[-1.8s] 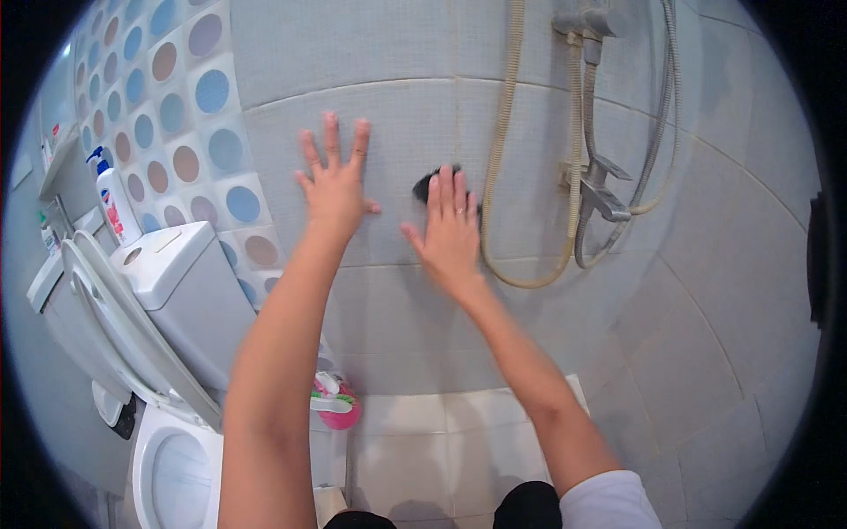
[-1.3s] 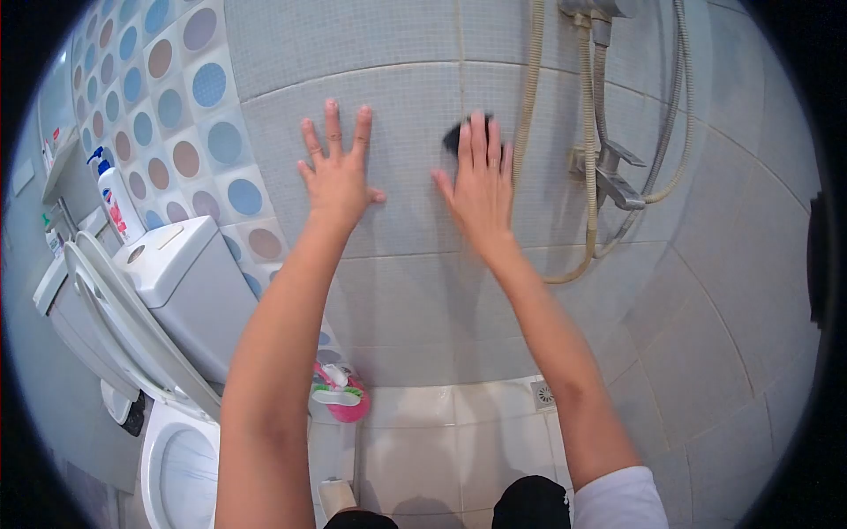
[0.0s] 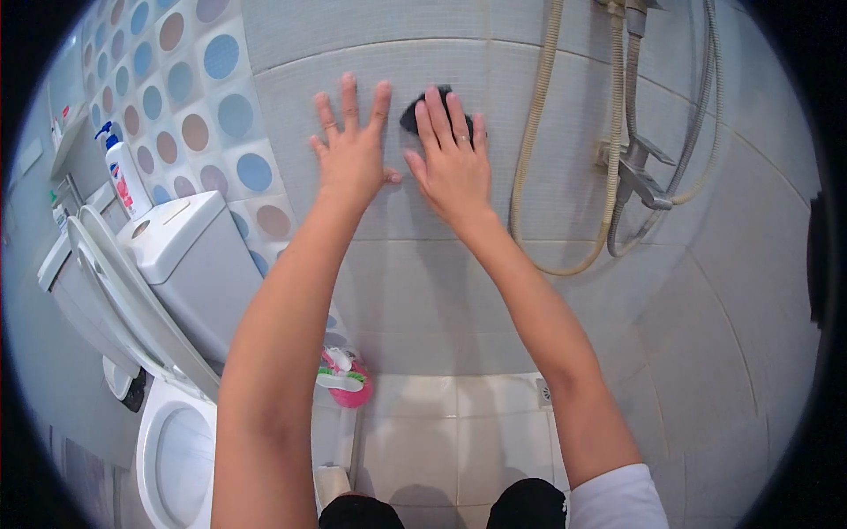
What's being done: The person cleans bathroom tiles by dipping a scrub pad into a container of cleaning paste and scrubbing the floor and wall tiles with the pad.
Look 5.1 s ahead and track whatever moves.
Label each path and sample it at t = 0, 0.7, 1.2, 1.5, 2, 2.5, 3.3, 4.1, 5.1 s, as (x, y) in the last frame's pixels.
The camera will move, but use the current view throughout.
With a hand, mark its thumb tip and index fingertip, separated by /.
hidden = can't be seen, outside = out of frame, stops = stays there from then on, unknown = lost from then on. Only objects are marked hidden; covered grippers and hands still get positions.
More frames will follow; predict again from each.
black scrub pad: (438, 118) (429, 208) (365, 54) (542, 65) (545, 23) (523, 35) outside (358, 9) (331, 5)
left hand: (391, 179)/(388, 85) (392, 175)/(387, 85) (388, 172)/(384, 87) (393, 178)/(386, 87) (393, 181)/(386, 87) (391, 178)/(387, 84) (392, 176)/(387, 87) (392, 181)/(383, 92) (395, 14)/outside
right hand: (414, 171)/(428, 122) (412, 236)/(415, 186) (355, 77)/(373, 29) (479, 86)/(527, 46) (486, 40)/(539, 8) (459, 67)/(514, 17) (311, 18)/outside (326, 45)/(344, 3) unknown

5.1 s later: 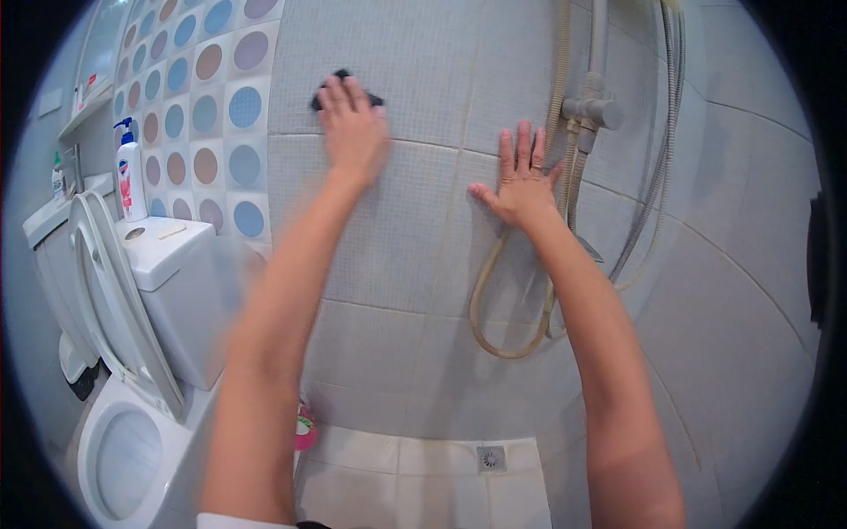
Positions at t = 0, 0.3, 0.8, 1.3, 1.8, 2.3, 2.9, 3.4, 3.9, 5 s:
black scrub pad: (344, 94) (394, 107) (474, 117) (400, 62) (319, 61) (328, 54) (275, 83) (280, 111) (290, 162) (306, 289)
left hand: (392, 113)/(362, 81) (416, 147)/(413, 105) (476, 162)/(476, 120) (432, 98)/(420, 60) (353, 75)/(337, 45) (356, 79)/(347, 47) (301, 105)/(287, 74) (309, 132)/(291, 97) (314, 187)/(301, 147) (306, 308)/(313, 277)

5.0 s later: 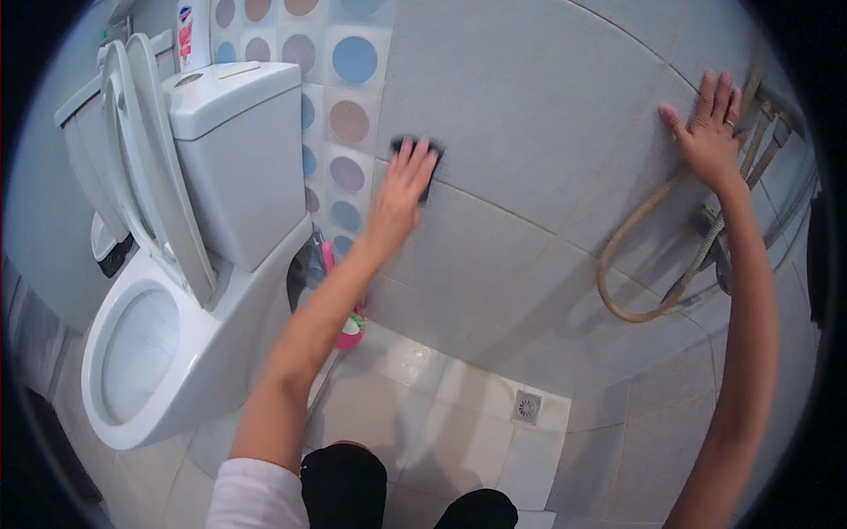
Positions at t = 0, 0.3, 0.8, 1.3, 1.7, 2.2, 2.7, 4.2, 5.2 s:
black scrub pad: (417, 163) (382, 108) (366, 139) (371, 98) (424, 187) (434, 133) (431, 157) (467, 180) (524, 67)
left hand: (409, 188)/(433, 149) (394, 132)/(405, 85) (364, 164)/(370, 118) (388, 131)/(382, 77) (422, 201)/(444, 168) (432, 176)/(450, 135) (423, 184)/(448, 142) (466, 193)/(485, 163) (520, 109)/(542, 62)

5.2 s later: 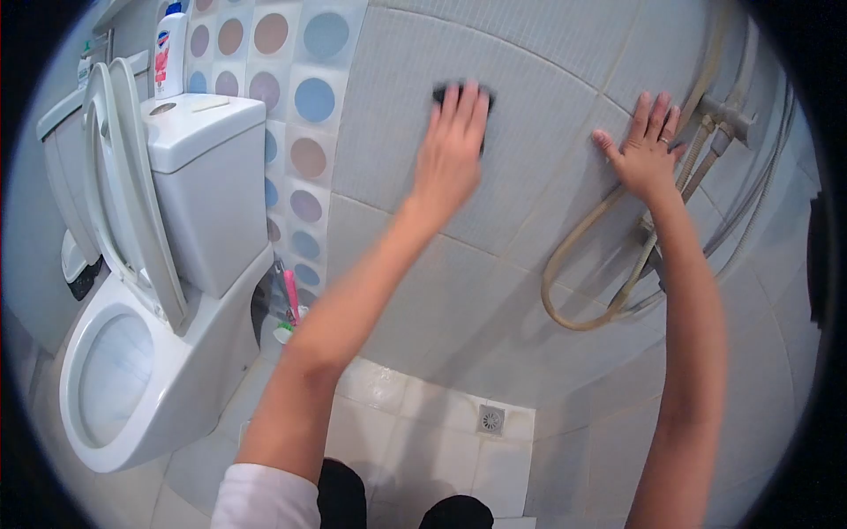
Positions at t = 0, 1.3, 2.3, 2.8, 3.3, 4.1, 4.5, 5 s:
black scrub pad: (464, 107) (390, 129) (551, 65) (544, 76) (538, 142) (530, 179) (509, 216) (523, 201)
left hand: (460, 146)/(480, 102) (385, 152)/(404, 107) (545, 101)/(565, 65) (541, 122)/(559, 85) (533, 182)/(555, 152) (521, 201)/(542, 172) (510, 241)/(527, 213) (517, 237)/(536, 207)

